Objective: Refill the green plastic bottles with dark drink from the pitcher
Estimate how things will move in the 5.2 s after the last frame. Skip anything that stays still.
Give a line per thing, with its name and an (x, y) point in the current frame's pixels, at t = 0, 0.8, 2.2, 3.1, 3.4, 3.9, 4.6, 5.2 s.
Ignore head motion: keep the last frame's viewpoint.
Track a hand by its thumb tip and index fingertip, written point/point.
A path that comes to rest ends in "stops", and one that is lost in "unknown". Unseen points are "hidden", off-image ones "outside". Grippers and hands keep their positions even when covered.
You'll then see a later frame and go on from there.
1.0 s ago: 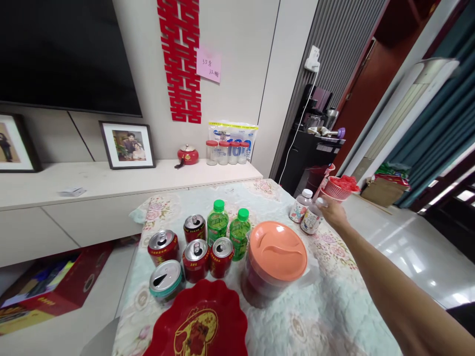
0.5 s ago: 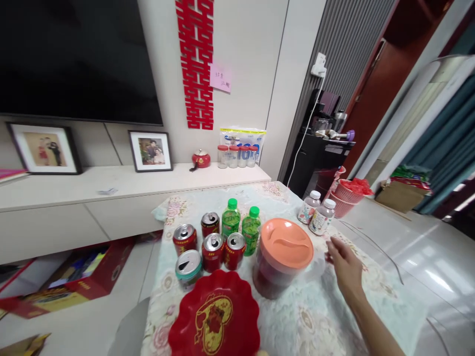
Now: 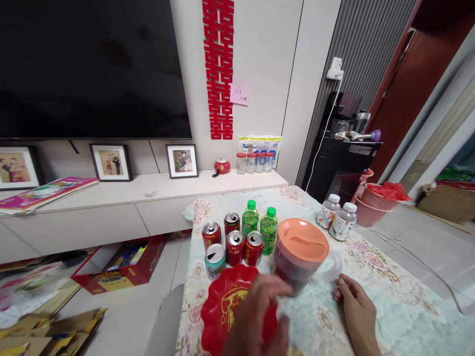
green plastic bottle: (268, 233) (267, 234) (239, 298) (245, 284) stops
green bottle cap: (272, 212) hidden (237, 272) (242, 267) (241, 268) (236, 269) (232, 270) (230, 269)
left hand: (279, 299)/(286, 279) (270, 218)/(278, 214) (239, 280)/(236, 251) (254, 288)/(245, 269) (251, 280)/(247, 273) (252, 285)/(246, 269) (253, 283)/(245, 272) (251, 282)/(245, 268)

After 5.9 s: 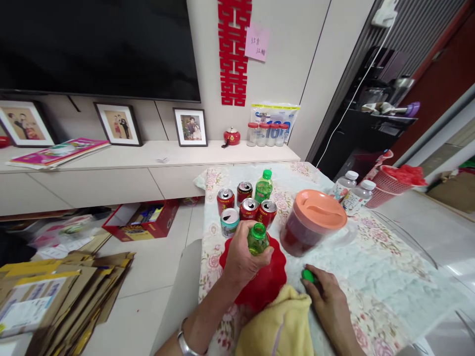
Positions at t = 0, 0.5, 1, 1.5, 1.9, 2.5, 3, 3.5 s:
clear pitcher with orange lid: (312, 223) (312, 223) (309, 223) (313, 229) (314, 237) (305, 245) (294, 245) (287, 245)
right hand: (305, 276)/(305, 267) (345, 253)/(346, 247) (347, 224)/(345, 238) (350, 231)/(359, 254) (358, 234)/(367, 253) (357, 234)/(353, 234) (347, 229)/(345, 228) (348, 227)/(345, 225)

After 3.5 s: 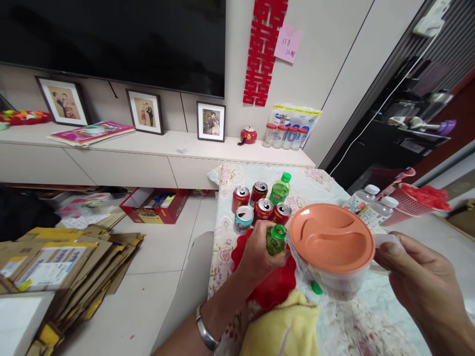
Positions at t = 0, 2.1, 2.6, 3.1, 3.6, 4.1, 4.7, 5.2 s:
clear pitcher with orange lid: (332, 250) (330, 240) (329, 237) (329, 236) (329, 235) stops
right hand: (381, 243)/(372, 240) (366, 228)/(371, 237) (363, 225)/(373, 236) (362, 223)/(374, 232) (364, 221)/(375, 228) stops

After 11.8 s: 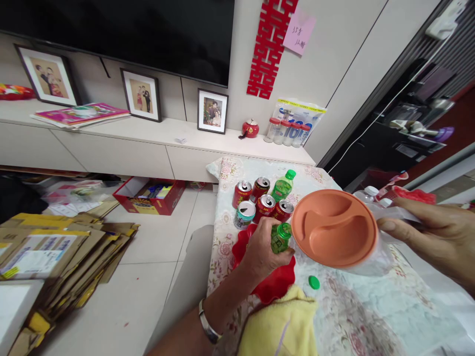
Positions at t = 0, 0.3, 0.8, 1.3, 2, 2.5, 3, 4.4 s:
right hand: (376, 221)/(384, 230) (378, 224)/(384, 231) (375, 220)/(391, 234) (377, 222)/(385, 230) (378, 221)/(388, 229) (373, 219)/(389, 233) (379, 219)/(394, 233) (375, 221)/(388, 231)

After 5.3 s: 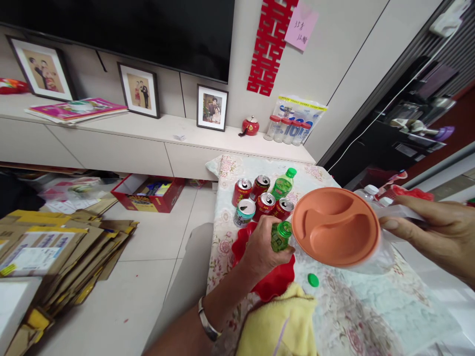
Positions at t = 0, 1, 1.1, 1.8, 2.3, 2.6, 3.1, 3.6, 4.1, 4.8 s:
right hand: (381, 222)/(395, 232) (384, 223)/(384, 227) (383, 223)/(386, 228) (379, 221)/(388, 229) (375, 219)/(383, 227) (379, 221)/(389, 229) (377, 220)/(389, 230) (380, 223)/(389, 230) (378, 222)/(384, 227) (376, 221)/(383, 227)

